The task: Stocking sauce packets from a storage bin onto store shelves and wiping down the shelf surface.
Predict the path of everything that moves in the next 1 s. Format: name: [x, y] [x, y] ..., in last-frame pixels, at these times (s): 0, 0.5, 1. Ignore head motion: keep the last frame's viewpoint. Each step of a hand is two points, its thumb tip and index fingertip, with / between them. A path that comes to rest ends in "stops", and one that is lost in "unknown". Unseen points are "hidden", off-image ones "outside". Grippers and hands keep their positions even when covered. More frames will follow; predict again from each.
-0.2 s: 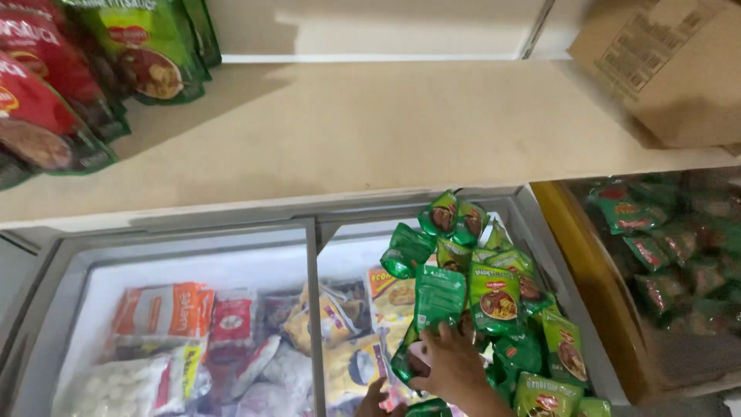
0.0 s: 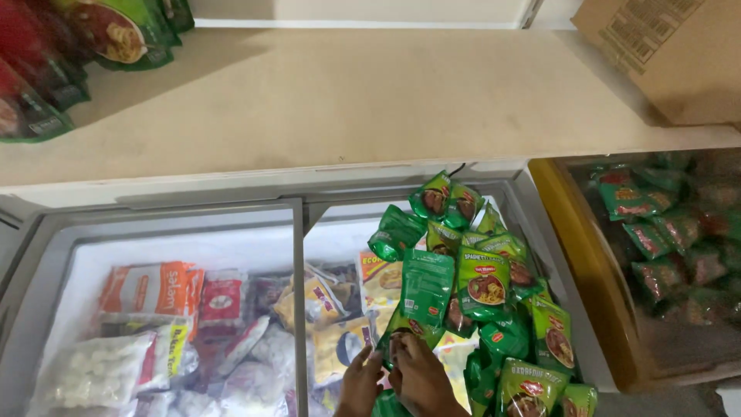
green sauce packet: [395, 341] [356, 329] [351, 326]
left hand: [378, 357]/[371, 346] [355, 330]/[372, 327] [351, 346]/[371, 327]
right hand: [399, 374]/[398, 355] [368, 376]/[357, 358] [375, 335]/[360, 333]

